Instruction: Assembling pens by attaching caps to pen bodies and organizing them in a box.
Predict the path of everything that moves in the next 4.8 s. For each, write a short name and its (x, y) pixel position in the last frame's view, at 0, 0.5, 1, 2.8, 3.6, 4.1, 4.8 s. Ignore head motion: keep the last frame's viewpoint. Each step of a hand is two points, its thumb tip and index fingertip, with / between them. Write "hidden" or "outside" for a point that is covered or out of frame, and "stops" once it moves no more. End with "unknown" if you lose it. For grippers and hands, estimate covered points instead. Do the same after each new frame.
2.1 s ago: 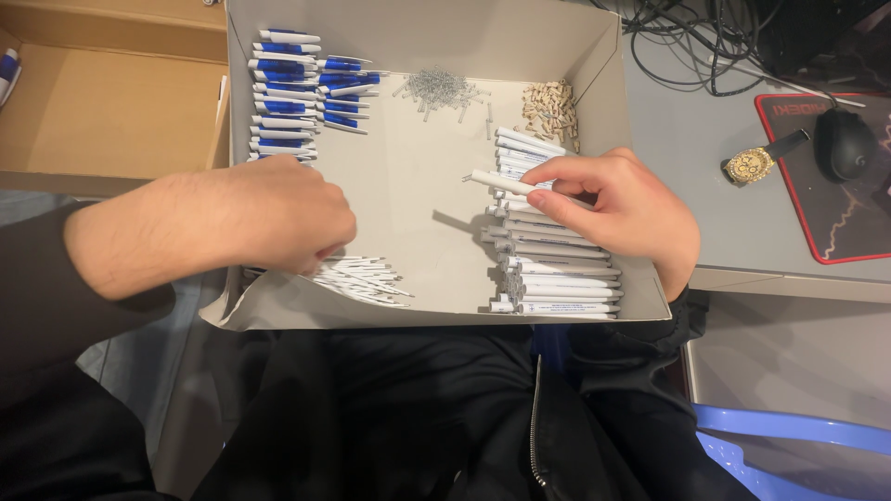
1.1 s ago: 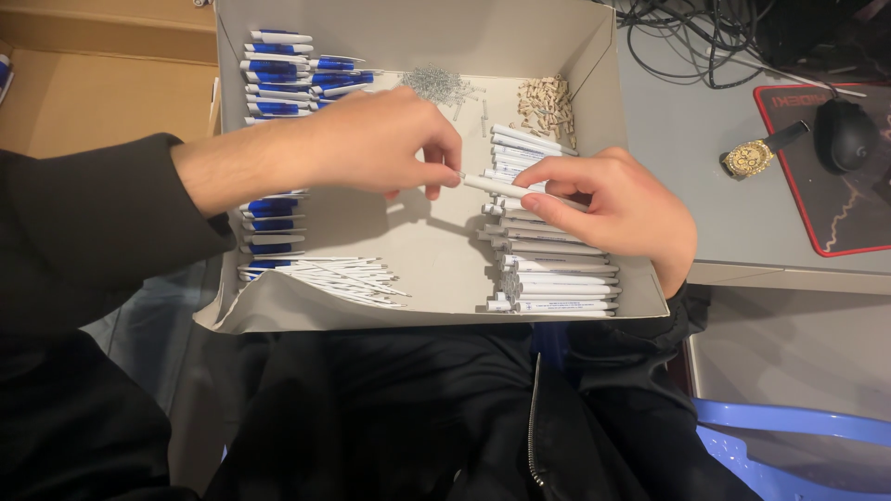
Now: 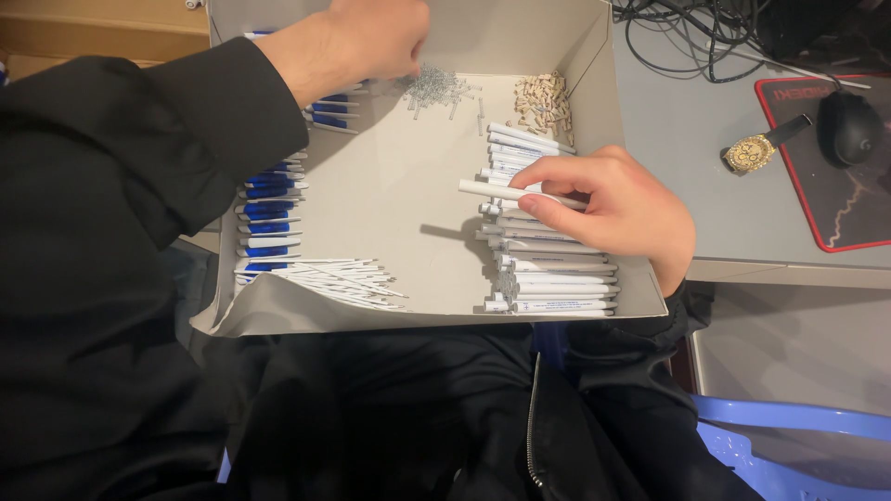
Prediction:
white pen barrel: (517, 193) (519, 189) (541, 244) hidden hidden hidden hidden
white pen with blue cap: hidden hidden hidden (138, 25) (404, 173) (443, 175) (436, 202)
right hand: (526, 202)/(519, 195) (526, 196)/(521, 188) (558, 249)/(528, 237) (554, 278)/(543, 264) (505, 201)/(516, 215) (544, 179)/(551, 206) (518, 205)/(542, 228)

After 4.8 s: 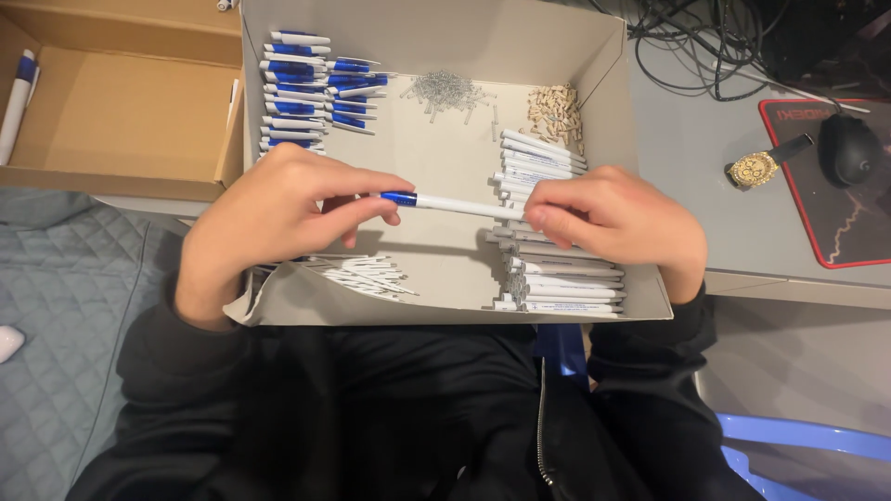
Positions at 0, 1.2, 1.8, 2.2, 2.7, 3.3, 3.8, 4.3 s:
left hand: (387, 209)/(409, 197) (400, 218)/(414, 200) (402, 222)/(413, 220) (400, 220)/(408, 232) (402, 221)/(409, 238) (403, 216)/(427, 207) (400, 218)/(420, 205) (400, 215)/(419, 208)
right hand: (536, 213)/(558, 236) (541, 198)/(563, 239) (543, 198)/(569, 235) (540, 205)/(556, 233) (535, 210)/(526, 216) (532, 209)/(530, 211) (539, 196)/(547, 230) (536, 202)/(537, 219)

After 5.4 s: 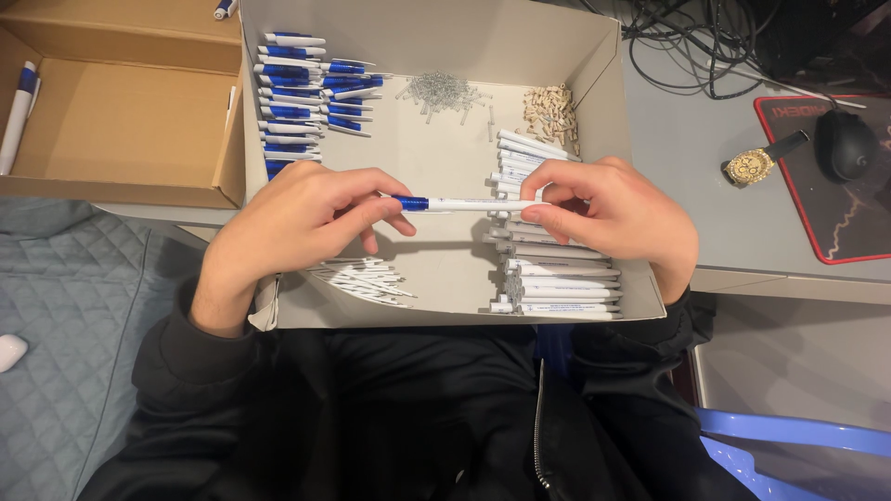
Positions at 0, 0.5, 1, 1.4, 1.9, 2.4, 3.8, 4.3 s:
left hand: (389, 203)/(408, 217) (390, 199)/(405, 219) (399, 215)/(417, 191) (392, 212)/(411, 204) (392, 205)/(411, 207) (397, 217)/(410, 221) (393, 208)/(416, 208) (395, 220)/(415, 202)
right hand: (527, 212)/(533, 211) (535, 213)/(522, 210) (539, 200)/(529, 218) (536, 194)/(547, 230) (550, 216)/(553, 223) (547, 209)/(550, 224) (545, 206)/(546, 207) (550, 187)/(556, 221)

